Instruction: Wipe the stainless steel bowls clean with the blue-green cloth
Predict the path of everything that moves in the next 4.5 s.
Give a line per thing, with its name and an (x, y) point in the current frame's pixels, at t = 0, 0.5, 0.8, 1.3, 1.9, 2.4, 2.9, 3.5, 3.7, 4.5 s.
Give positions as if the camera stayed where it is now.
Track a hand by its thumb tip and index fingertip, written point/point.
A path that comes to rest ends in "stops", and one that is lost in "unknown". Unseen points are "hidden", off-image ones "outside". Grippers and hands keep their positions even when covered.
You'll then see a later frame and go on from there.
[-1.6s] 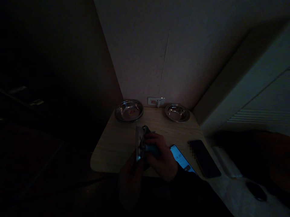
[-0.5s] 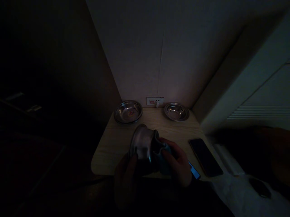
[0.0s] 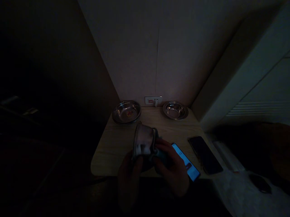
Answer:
deep stainless steel bowl: (144, 146) (146, 147) (145, 147) (146, 148) (144, 151) (144, 150) (145, 150) (142, 152) (139, 158) (138, 158)
blue-green cloth: (160, 153) (158, 144) (159, 144) (156, 142) (151, 146) (167, 143) (166, 147) (150, 144) (147, 143) (147, 144)
left hand: (141, 156)/(140, 151) (143, 157)/(146, 157) (143, 157)/(146, 158) (144, 157)/(147, 159) (145, 158)/(147, 159) (130, 156)/(132, 152) (135, 161)/(137, 160) (144, 161)/(147, 160) (142, 163)/(144, 159) (138, 168)/(138, 153)
right hand: (155, 157)/(154, 146) (152, 150)/(150, 142) (153, 148)/(150, 142) (152, 148)/(147, 141) (149, 145)/(145, 138) (169, 132)/(166, 130) (165, 139)/(163, 133) (147, 157)/(141, 148) (143, 157)/(137, 150) (141, 168)/(134, 158)

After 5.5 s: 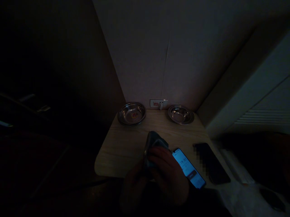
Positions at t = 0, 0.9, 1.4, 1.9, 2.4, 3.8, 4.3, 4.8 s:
blue-green cloth: (155, 146) (153, 149) (154, 149) (153, 148) (153, 146) (165, 148) (158, 145) (161, 144)
left hand: (145, 175)/(148, 162) (147, 166)/(147, 155) (148, 168)/(148, 151) (145, 169)/(146, 153) (145, 170)/(149, 158) (139, 157)/(142, 153) (141, 158)/(145, 154) (143, 159)/(147, 155)
right hand: (152, 165)/(146, 157) (154, 163)/(147, 152) (153, 165)/(146, 153) (150, 169)/(145, 157) (152, 150)/(147, 142) (162, 140)/(158, 137) (158, 152)/(150, 146) (161, 156)/(153, 150)

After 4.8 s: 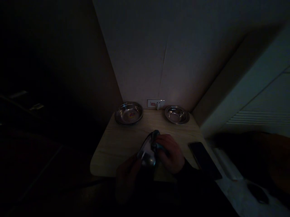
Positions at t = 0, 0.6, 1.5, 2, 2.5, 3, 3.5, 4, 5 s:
blue-green cloth: (158, 145) (151, 142) (165, 145) (156, 151) (159, 145) (158, 139) (156, 145) (166, 142) (167, 148)
left hand: (140, 159)/(144, 156) (142, 159)/(145, 155) (137, 150)/(139, 147) (142, 152)/(144, 148) (142, 152)/(144, 149) (143, 153)/(143, 150) (144, 156)/(146, 152) (128, 150)/(132, 148) (129, 154)/(130, 148)
right hand: (157, 156)/(150, 150) (152, 152)/(143, 146) (162, 144)/(157, 138) (156, 151)/(150, 144) (157, 151)/(151, 146) (154, 150)/(148, 145) (154, 155)/(147, 150) (170, 131)/(167, 130) (176, 142)/(172, 137)

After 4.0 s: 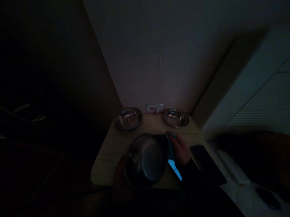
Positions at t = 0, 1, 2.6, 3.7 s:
deep stainless steel bowl: (145, 160) (143, 161) (140, 163) (138, 162)
blue-green cloth: (166, 146) (168, 151) (151, 157) (147, 157)
left hand: (128, 156)/(133, 153) (130, 159)/(131, 154) (132, 162)/(130, 156) (130, 154)/(133, 151)
right hand: (169, 135)/(166, 133) (176, 145)/(172, 140) (147, 166)/(141, 155) (144, 167)/(136, 156)

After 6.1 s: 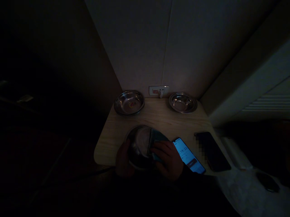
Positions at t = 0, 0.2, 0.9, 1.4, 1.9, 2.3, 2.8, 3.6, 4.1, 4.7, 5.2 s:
deep stainless steel bowl: (142, 147) (144, 147) (143, 147) (144, 147) (144, 147) (143, 148) (140, 142) stops
blue-green cloth: (158, 143) (154, 140) (156, 141) (150, 140) (152, 148) (162, 144) (162, 148) (157, 141) stops
left hand: (129, 138)/(135, 136) (130, 139)/(134, 137) (131, 138)/(135, 136) (132, 139)/(136, 138) (131, 138)/(135, 138) (136, 147)/(131, 138) (131, 143)/(133, 139) stops
right hand: (155, 159)/(148, 149) (151, 153)/(146, 143) (152, 158)/(145, 148) (147, 159)/(140, 147) (142, 166)/(136, 155) (163, 153)/(156, 144) (162, 147)/(158, 141) (154, 153)/(150, 144) (156, 152)/(151, 143) (154, 153)/(149, 144) (153, 155)/(149, 146)

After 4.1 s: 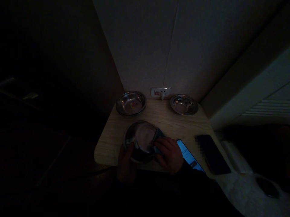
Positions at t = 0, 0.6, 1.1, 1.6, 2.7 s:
right hand: (156, 153)/(151, 144) (155, 154)/(150, 145) (153, 156)/(149, 147) (152, 156)/(149, 146) (153, 160)/(149, 149)

